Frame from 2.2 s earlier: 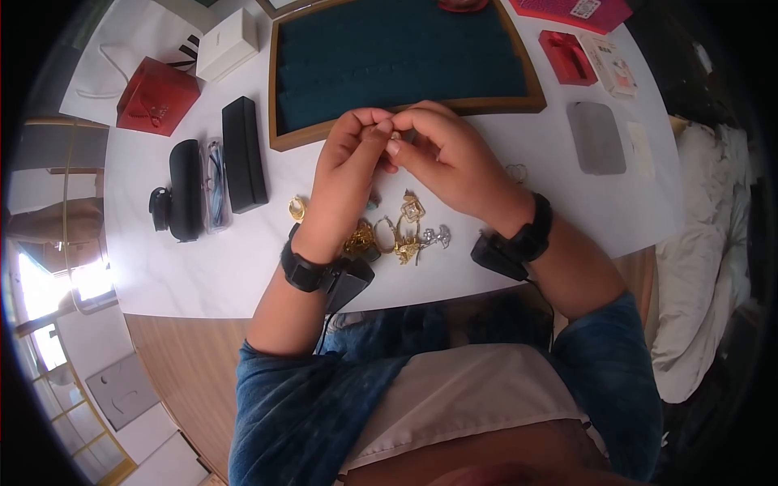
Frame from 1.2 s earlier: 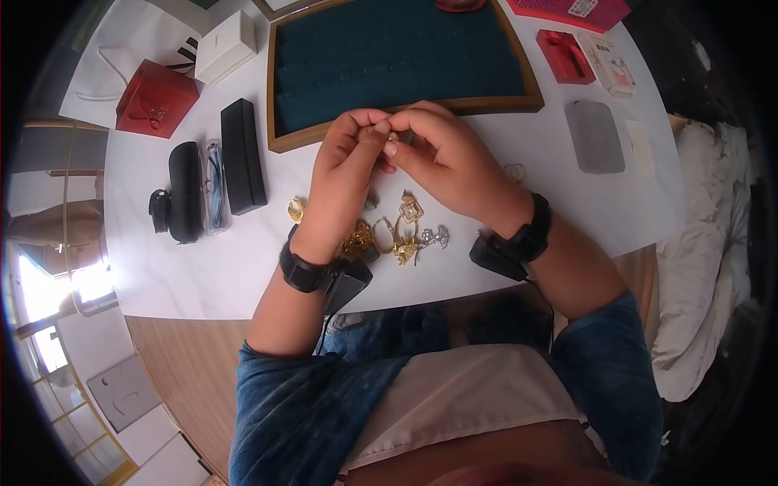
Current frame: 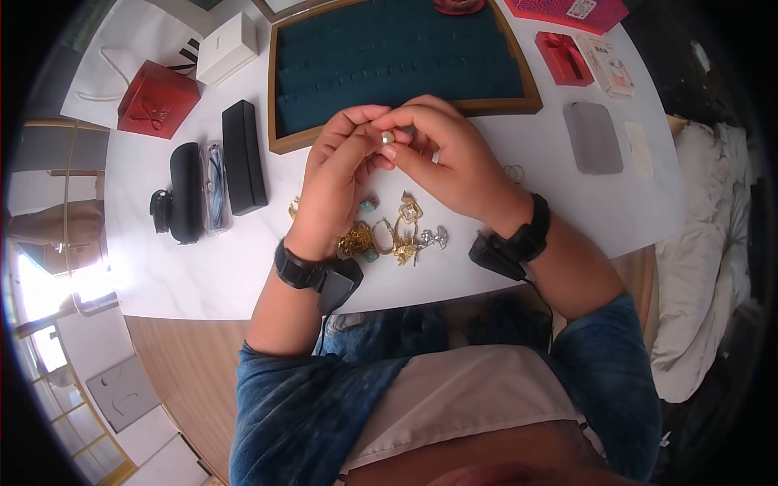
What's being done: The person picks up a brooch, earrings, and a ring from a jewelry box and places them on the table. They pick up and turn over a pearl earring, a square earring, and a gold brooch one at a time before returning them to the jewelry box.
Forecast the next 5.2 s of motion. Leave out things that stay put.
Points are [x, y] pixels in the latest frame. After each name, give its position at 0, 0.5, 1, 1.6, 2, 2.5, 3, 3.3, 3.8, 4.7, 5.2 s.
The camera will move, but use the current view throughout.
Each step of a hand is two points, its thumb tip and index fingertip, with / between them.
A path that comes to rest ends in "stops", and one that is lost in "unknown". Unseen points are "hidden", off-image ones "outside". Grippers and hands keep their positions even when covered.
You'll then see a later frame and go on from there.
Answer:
left hand: [368, 129]/[384, 109] [379, 127]/[386, 113] [371, 129]/[385, 114] [382, 127]/[388, 114] [378, 125]/[388, 116] [370, 127]/[385, 114] [365, 131]/[382, 114] [368, 131]/[386, 114] [385, 129]/[391, 118] [383, 128]/[389, 117] [390, 133]/[392, 117]

